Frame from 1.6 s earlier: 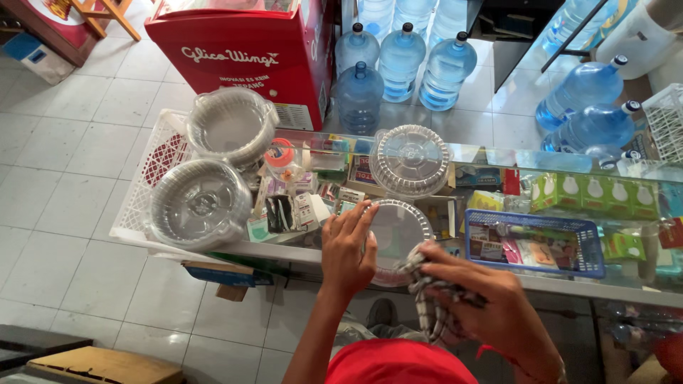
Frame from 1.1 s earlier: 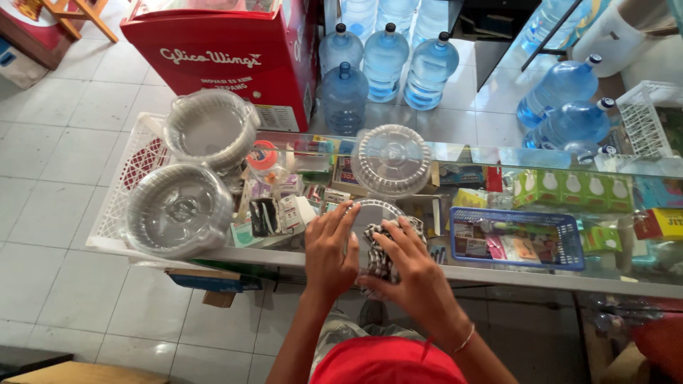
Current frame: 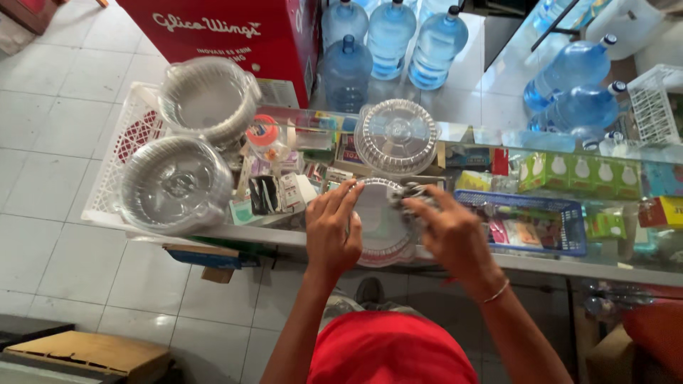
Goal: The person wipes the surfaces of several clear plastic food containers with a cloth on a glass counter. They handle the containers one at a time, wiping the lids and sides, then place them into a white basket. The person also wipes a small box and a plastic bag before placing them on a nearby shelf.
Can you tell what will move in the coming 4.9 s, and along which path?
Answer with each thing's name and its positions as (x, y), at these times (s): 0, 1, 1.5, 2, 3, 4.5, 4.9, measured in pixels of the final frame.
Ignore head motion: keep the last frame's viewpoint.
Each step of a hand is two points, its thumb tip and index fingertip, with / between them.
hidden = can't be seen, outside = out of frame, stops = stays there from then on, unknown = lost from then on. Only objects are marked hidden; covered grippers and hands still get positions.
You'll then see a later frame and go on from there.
black-and-white checkered cloth: (410, 201) (403, 194) (391, 205) (393, 186) (398, 258) (400, 173) (442, 164)
clear hinged plastic container: (388, 177) (400, 187) (401, 186) (404, 185) (407, 185) (379, 177) (380, 182)
left hand: (355, 217)/(360, 185) (364, 224)/(345, 183) (351, 221)/(343, 192) (350, 218)/(347, 188) (359, 213)/(353, 191) (408, 209)/(391, 153) (403, 223)/(388, 153)
right hand: (423, 218)/(413, 197) (394, 204)/(401, 181) (388, 214)/(390, 192) (382, 201)/(387, 183) (391, 269)/(383, 249) (398, 179)/(403, 158) (426, 167)/(435, 148)

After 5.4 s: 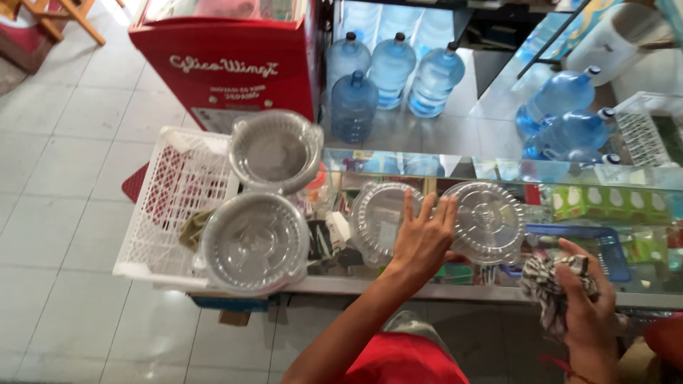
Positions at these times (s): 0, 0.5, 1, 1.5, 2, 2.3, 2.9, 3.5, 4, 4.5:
black-and-white checkered cloth: (550, 286) (553, 285) (582, 306) (520, 288) (371, 365) (287, 330) (268, 321) (301, 198) (322, 196) (363, 194)
clear hinged plastic container: (438, 221) (443, 232) (485, 240) (476, 189) (323, 211) (257, 176) (242, 190) (250, 187) (269, 187) (263, 191)
left hand: (463, 264)/(451, 195) (465, 276)/(454, 202) (499, 289)/(490, 226) (477, 333)/(420, 279) (321, 319)/(263, 250) (239, 274)/(208, 211) (217, 259)/(202, 215) (278, 211)/(270, 167) (279, 215)/(275, 176) (235, 199)/(197, 160)
right hand: (559, 267)/(553, 246) (572, 246)/(524, 241) (596, 275)/(559, 254) (514, 296)/(529, 256) (354, 369)/(353, 322) (276, 335)/(281, 290) (257, 340)/(276, 266) (285, 184)/(296, 150) (311, 192)/(313, 173) (358, 167)/(371, 147)

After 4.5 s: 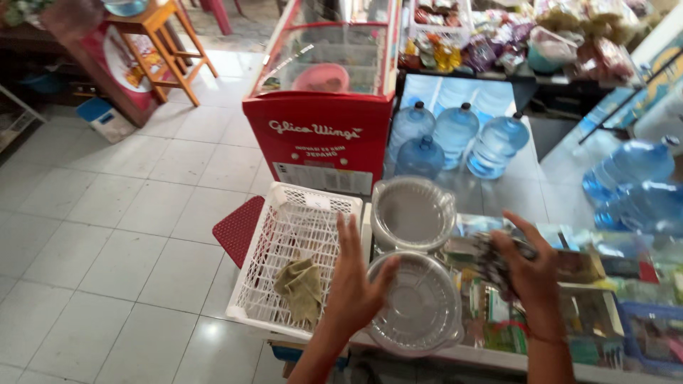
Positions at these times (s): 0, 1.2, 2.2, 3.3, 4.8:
black-and-white checkered cloth: (497, 261) (411, 329) hidden hidden hidden
clear hinged plastic container: (414, 253) (354, 370) outside hidden hidden
stack of clear hinged plastic containers: (414, 256) (356, 370) outside hidden hidden
left hand: (393, 258)/(349, 218) outside outside unknown
right hand: (497, 235)/(503, 217) (410, 355)/(400, 326) outside unknown

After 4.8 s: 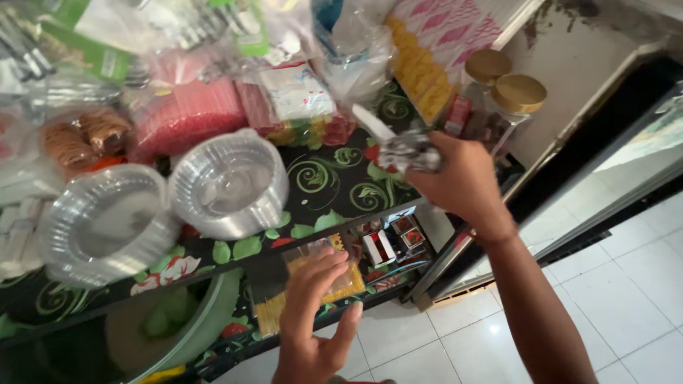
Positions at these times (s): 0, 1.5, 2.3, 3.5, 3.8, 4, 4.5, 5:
black-and-white checkered cloth: (409, 153) outside outside outside outside outside outside outside
pack of plastic bags with blue print: (376, 126) outside outside outside outside outside outside outside
left hand: (357, 304)/(342, 262) outside outside outside outside outside outside outside
right hand: (410, 171)/(419, 148) outside outside outside outside outside outside outside

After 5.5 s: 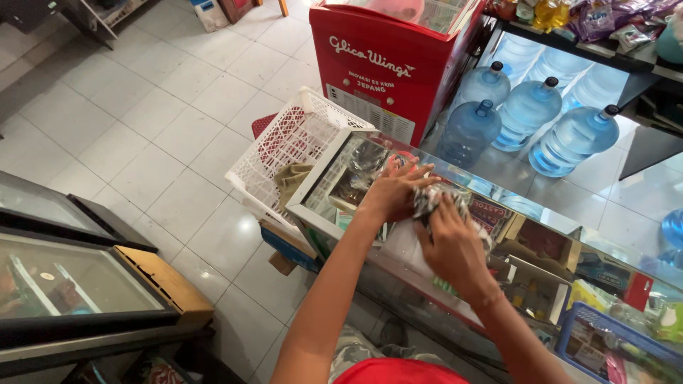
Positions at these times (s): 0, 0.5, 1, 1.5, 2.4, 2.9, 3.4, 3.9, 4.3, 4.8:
black-and-white checkered cloth: (435, 205) (391, 237) (438, 198) (434, 261) (467, 182) (398, 208) (393, 219) (406, 171) (400, 216) (419, 172)
pack of plastic bags with blue print: (411, 237) (433, 223) (423, 231) (423, 221) (419, 212) (398, 212) (412, 207) (408, 208) (414, 204) (413, 217)
left hand: (422, 202)/(438, 180) (430, 195)/(433, 187) (429, 191)/(433, 181) (430, 188)/(427, 164) (414, 255)/(404, 178) (404, 257)/(403, 185) (390, 258)/(396, 188) (403, 260)/(402, 193) (405, 249)/(400, 173) (411, 262)/(395, 182)
right hand: (418, 227)/(432, 205) (406, 251)/(397, 232) (449, 214)/(448, 193) (435, 276)/(431, 253) (469, 158)/(469, 144) (393, 193)/(406, 169) (392, 224)/(398, 205) (401, 174)/(413, 156) (403, 223)/(407, 200) (417, 172)/(421, 156)

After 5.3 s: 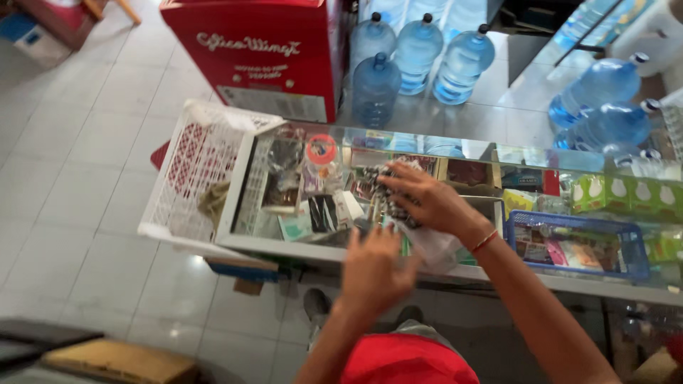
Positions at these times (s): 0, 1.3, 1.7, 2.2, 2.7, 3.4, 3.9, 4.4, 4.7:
black-and-white checkered cloth: (393, 201) (430, 166) (435, 218) (400, 177) (465, 240) (449, 236) (518, 264) (506, 223) (371, 202)
pack of plastic bags with blue print: (427, 229) (427, 209) (424, 190) (426, 206) (433, 192) (427, 189) (417, 178) (402, 203) (376, 197)
left hand: (420, 256)/(398, 230) (396, 171)/(370, 147) (395, 170)/(373, 146) (387, 174)/(394, 154) (394, 170)/(394, 155) (392, 166)/(386, 153) (379, 145)/(372, 146) (412, 257)/(414, 252) (399, 262)/(396, 259)
right hand: (392, 201)/(380, 178) (440, 165)/(438, 146) (435, 239)/(433, 214) (407, 176)/(407, 163) (464, 248)/(465, 233) (452, 245)/(446, 228) (527, 262)/(516, 249) (515, 216)/(511, 206) (368, 216)/(354, 198)

